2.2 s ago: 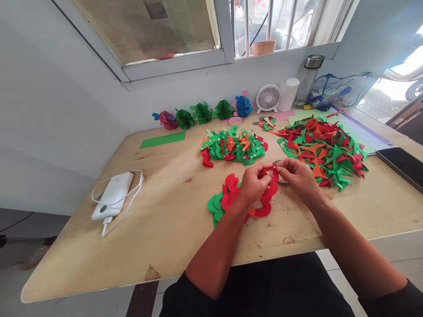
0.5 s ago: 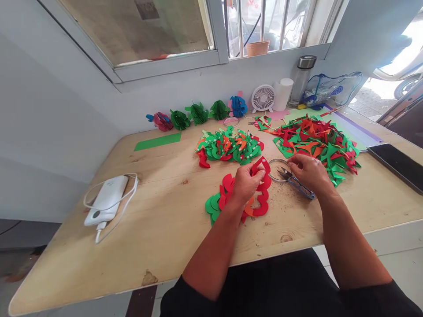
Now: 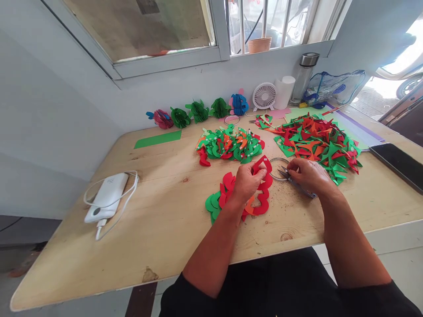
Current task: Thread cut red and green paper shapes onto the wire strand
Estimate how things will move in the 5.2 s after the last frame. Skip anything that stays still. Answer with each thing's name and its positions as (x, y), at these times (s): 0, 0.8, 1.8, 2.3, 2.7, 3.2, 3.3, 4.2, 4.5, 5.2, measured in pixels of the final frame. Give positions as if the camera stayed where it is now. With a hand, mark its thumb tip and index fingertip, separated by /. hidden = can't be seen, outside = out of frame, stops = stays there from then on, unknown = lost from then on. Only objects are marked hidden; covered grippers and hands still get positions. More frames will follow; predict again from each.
blue-handled thread snips: (299, 184) (299, 184) (299, 184) (296, 179) (289, 184) (286, 182) (287, 182) (288, 183) (286, 183) (290, 184)
left hand: (267, 171)/(267, 173) (269, 171)/(267, 174) (264, 170)/(263, 167) (264, 171)/(261, 158) (268, 172)/(269, 173) (270, 171)/(270, 171) (271, 171)/(271, 171) (276, 172)/(273, 174) (273, 171)/(271, 173) (263, 171)/(264, 165)
right hand: (291, 172)/(289, 172) (291, 172)/(288, 173) (287, 173)/(290, 175) (284, 169)/(290, 173) (276, 170)/(281, 172) (273, 171)/(278, 172) (273, 170)/(278, 172) (277, 164)/(279, 169) (276, 166)/(278, 166) (281, 167)/(280, 157)

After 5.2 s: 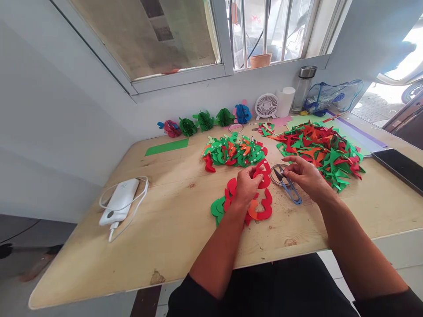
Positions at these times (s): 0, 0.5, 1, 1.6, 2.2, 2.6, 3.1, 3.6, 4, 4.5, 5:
red paper cutout with holes: (263, 169) (261, 167) (264, 168) (267, 167) (271, 170) (272, 170) (272, 169) (272, 170) (272, 170) (270, 169) (267, 166)
blue-handled thread snips: (290, 188) (296, 203) stops
left hand: (266, 176)/(266, 170) (262, 173)/(263, 166) (265, 175)/(265, 167) (268, 175)/(269, 175) (267, 176)/(270, 178) (268, 176)/(270, 179) (269, 178)/(271, 179) (270, 180)/(271, 181) (270, 180)/(271, 180) (269, 177)/(268, 180) (270, 175)/(268, 177)
right hand: (282, 173)/(281, 162) (289, 178)/(283, 167) (272, 179)/(271, 180) (274, 176)/(273, 181) (275, 177)/(277, 182) (275, 178)/(276, 182) (274, 177)/(275, 181) (275, 177)/(275, 182) (275, 177)/(275, 182) (273, 177)/(272, 179) (273, 176)/(272, 178)

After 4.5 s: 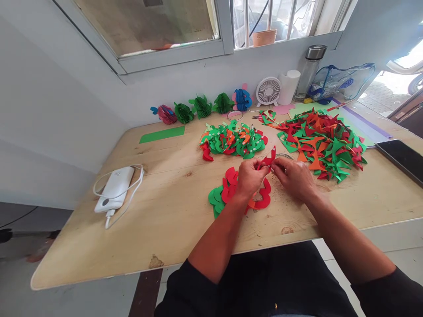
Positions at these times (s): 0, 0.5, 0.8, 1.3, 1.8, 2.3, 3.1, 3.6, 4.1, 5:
red paper cutout with holes: (270, 158) (267, 155) (272, 157) (276, 158) (280, 162) (281, 160) hidden hidden hidden hidden
left hand: (269, 167)/(268, 170) (270, 164)/(268, 167) (275, 166)/(274, 164) (277, 164)/(273, 160) (274, 164)/(275, 162) (276, 164)/(277, 167) (234, 146)/(231, 144) (264, 197)/(262, 192) (271, 203)/(266, 200) (266, 198)/(264, 193)

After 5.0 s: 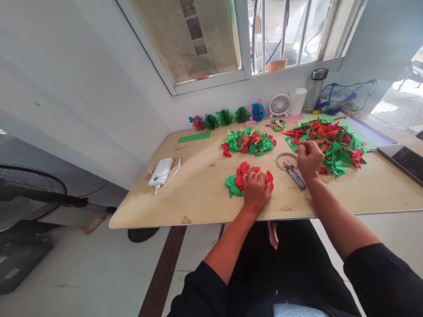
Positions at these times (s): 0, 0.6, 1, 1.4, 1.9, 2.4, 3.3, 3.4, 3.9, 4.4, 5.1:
red scalloped paper cutout: (270, 179) (271, 179) (270, 170) (269, 162) (268, 161) (268, 164) (276, 170) (279, 171) (288, 180) stops
left hand: (269, 184)/(267, 180) (268, 184)/(268, 182) (270, 171)/(267, 171) (272, 160)/(267, 161) (270, 159)/(268, 156) (272, 162)/(270, 159) (278, 170)/(283, 164) (281, 172)/(287, 167) (290, 181)/(298, 179) stops
right hand: (301, 147)/(297, 147) (296, 149)/(293, 147) (284, 152)/(281, 152) (269, 157)/(272, 163) (282, 157)/(282, 160) (292, 165)/(290, 166) stops

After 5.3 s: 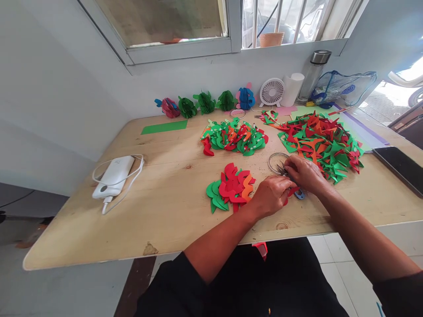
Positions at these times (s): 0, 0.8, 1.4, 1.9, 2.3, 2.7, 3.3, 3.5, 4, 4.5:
red scalloped paper cutout: (290, 193) (291, 193) (291, 192) (291, 191) (272, 178) (269, 177) (268, 177) (268, 178) stops
left hand: (289, 190)/(297, 191) (290, 191)/(297, 191) (289, 191)/(298, 191) (289, 190)/(297, 189) (272, 172)/(274, 166) (269, 172)/(273, 166) (268, 172)/(273, 166) (268, 172)/(273, 167) (270, 173)/(275, 168) (271, 174)/(275, 170)
right hand: (287, 168)/(287, 169) (288, 169)/(289, 172) (290, 167)/(291, 170) (293, 163)/(293, 164) (290, 161)/(293, 164) (272, 162)/(274, 166) (273, 165)/(274, 169) stops

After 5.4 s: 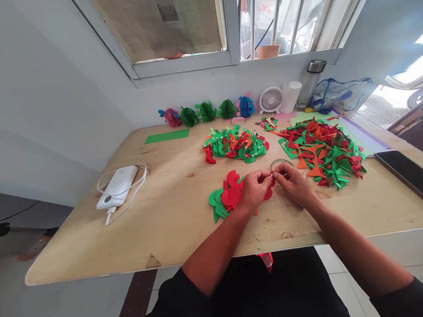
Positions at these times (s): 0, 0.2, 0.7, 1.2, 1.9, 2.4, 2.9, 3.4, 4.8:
left hand: (273, 178)/(277, 179) (273, 177)/(276, 179) (274, 177)/(275, 179) (275, 179)/(276, 179) (273, 178)/(275, 181) (274, 178)/(275, 180) (276, 179)/(276, 182) (278, 177)/(275, 184) (280, 183)/(277, 175)
right hand: (274, 175)/(274, 177) (274, 174)/(275, 178) (276, 172)/(276, 176) (274, 175)/(276, 179) (274, 175)/(276, 180) (273, 175)/(276, 180) (274, 174)/(278, 180) (282, 167)/(281, 176) (304, 167)/(304, 166)

